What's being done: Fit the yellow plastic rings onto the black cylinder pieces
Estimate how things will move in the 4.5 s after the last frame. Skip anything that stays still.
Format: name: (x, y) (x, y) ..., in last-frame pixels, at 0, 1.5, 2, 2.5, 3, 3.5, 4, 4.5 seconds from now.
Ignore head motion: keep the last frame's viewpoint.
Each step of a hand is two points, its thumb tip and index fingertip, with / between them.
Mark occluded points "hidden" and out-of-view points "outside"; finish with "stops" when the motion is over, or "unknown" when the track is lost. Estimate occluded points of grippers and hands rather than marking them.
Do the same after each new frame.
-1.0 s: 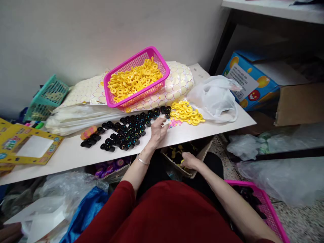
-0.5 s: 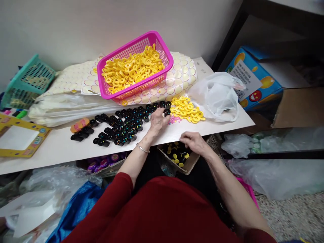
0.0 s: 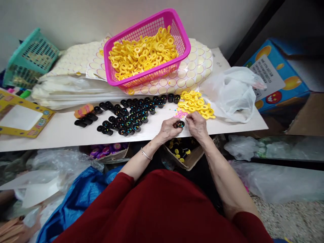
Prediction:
yellow plastic ring: hidden (203, 114) (185, 122) (184, 124) (180, 125) stops
left hand: (180, 127)/(182, 122) (181, 130)/(182, 123) (175, 124)/(179, 120) (182, 121)/(183, 122) (182, 119)/(182, 123) (183, 119)/(182, 124) (183, 119)/(182, 123) (186, 134)/(182, 119)
right hand: (186, 117)/(185, 119) (199, 114)/(203, 114) (181, 124)/(184, 121) (178, 125)/(180, 122) (180, 117)/(180, 122) (180, 117)/(181, 121) (180, 117)/(180, 121) (189, 122)/(187, 126)

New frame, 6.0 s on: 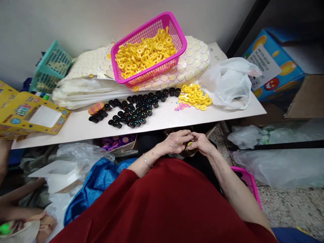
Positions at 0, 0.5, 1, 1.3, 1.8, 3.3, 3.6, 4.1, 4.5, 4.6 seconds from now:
black cylinder piece: hidden hidden (171, 118) (181, 115) (183, 116) (183, 113) (183, 113) (182, 117) stops
yellow plastic ring: hidden hidden hidden hidden (213, 109) (182, 120) (186, 115) (184, 114) (185, 112) (184, 115)
left hand: (186, 143)/(194, 142) (147, 119)/(142, 118) (175, 120)/(172, 116) (185, 119)/(183, 112) (184, 120)/(184, 111) (184, 114)/(180, 115) (180, 110)/(179, 112) (183, 110)/(184, 113) stops
right hand: (186, 146)/(187, 138) (185, 143)/(185, 142) (201, 107)/(203, 107) (200, 108)/(204, 105) (213, 110)/(213, 106) (179, 122)/(182, 119) (183, 117)/(184, 117) (184, 116)/(185, 116) (183, 113)/(181, 114) (184, 110)/(182, 113)

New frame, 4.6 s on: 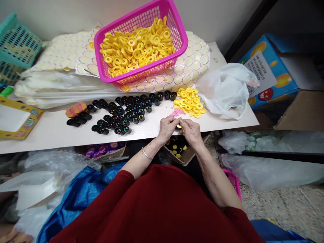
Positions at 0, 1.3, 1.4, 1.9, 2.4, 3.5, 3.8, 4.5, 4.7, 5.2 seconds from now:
black cylinder piece: (179, 127) (193, 143) (194, 144) (185, 153) hidden hidden hidden hidden hidden hidden
yellow plastic ring: (179, 125) (196, 140) (197, 141) (186, 149) hidden hidden hidden hidden hidden hidden
black cylinder piece: hidden hidden hidden hidden hidden (169, 117) (172, 122) stops
left hand: (181, 118)/(179, 123) (193, 142)/(195, 139) (194, 144)/(196, 142) (176, 139)/(183, 135) (161, 104)/(157, 104) (170, 119)/(169, 115) (174, 126)/(174, 119) stops
right hand: (180, 119)/(177, 122) (192, 145)/(190, 131) (192, 146)/(191, 133) (179, 150)/(179, 139) (193, 130)/(193, 133) (180, 118)/(179, 120) (175, 120)/(174, 123) (174, 122)/(173, 121) (193, 115)/(193, 114) (196, 112)/(197, 112)

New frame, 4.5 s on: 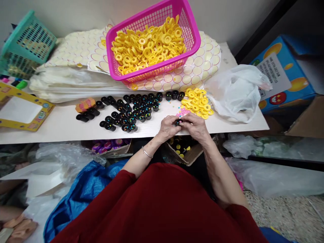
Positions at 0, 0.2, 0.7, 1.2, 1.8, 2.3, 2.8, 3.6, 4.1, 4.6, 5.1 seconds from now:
black cylinder piece: (178, 122) (179, 122) (180, 122) (180, 122) (181, 125) (181, 126) (180, 124) (182, 125) (180, 126) (192, 143) (193, 152)
yellow plastic ring: hidden hidden (206, 114) (205, 119) (185, 125) (183, 123) (183, 123) (182, 124) (182, 124) (194, 139) (195, 148)
left hand: (180, 125)/(180, 119) (181, 126)/(180, 119) (182, 126)/(181, 119) (182, 126)/(180, 118) (183, 122)/(182, 118) (183, 118)/(183, 121) (182, 117)/(182, 122) (185, 116)/(182, 121) (188, 130)/(184, 123) (195, 142)/(196, 135) (194, 148)/(193, 148)
right hand: (181, 121)/(180, 121) (200, 116)/(200, 115) (203, 113)/(204, 113) (208, 121)/(209, 119) (189, 126)/(187, 126) (182, 126)/(180, 119) (179, 124)/(179, 120) (182, 116)/(182, 122) (191, 117)/(184, 121) (195, 143)/(190, 133) (192, 155)/(190, 140)

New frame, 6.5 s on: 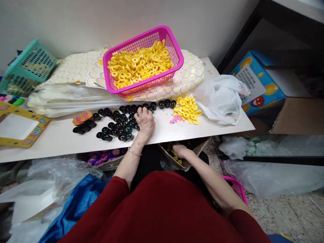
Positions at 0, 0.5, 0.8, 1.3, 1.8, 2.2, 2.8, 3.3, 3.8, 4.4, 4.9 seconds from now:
yellow plastic ring: hidden hidden hidden hidden hidden hidden hidden hidden hidden (188, 114) (179, 134)
left hand: (151, 117)/(152, 115) (167, 128)/(169, 124) (170, 130)/(169, 124) (172, 132)/(171, 125) (172, 132)/(172, 124) (172, 132)/(172, 125) (172, 132)/(172, 125) (172, 130)/(172, 128) (172, 130)/(173, 127) (174, 134)/(173, 123) (178, 128)/(178, 132)
right hand: (179, 155)/(175, 154) (192, 118)/(193, 120) (175, 121)/(174, 123) (177, 123)/(175, 121) (176, 122)/(175, 122) (180, 129)/(179, 131) (181, 130)/(180, 131) (171, 126)/(170, 128) (170, 126)/(169, 129) (187, 115)/(186, 117) (179, 128)/(182, 127)

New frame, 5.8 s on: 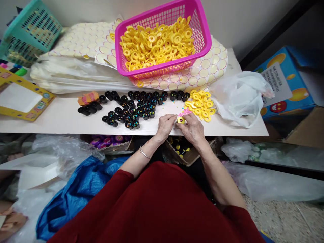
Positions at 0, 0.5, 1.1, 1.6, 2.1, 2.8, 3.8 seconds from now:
black cylinder piece: (180, 123) (180, 124) (181, 125) (181, 123) (180, 122) (187, 138) (184, 150)
yellow plastic ring: (181, 120) (182, 121) (182, 124) (183, 121) (183, 121) (189, 135) (185, 148)
left hand: (177, 116)/(178, 119) (181, 116)/(182, 119) (182, 117)/(182, 120) (184, 113)/(183, 118) (181, 127)/(182, 115) (194, 137)/(192, 138) (177, 134)/(180, 127)
right hand: (178, 120)/(180, 121) (178, 122)/(178, 120) (183, 115)/(182, 120) (183, 112)/(182, 118) (183, 128)/(184, 128) (185, 140)/(183, 128) (179, 148)/(179, 140)

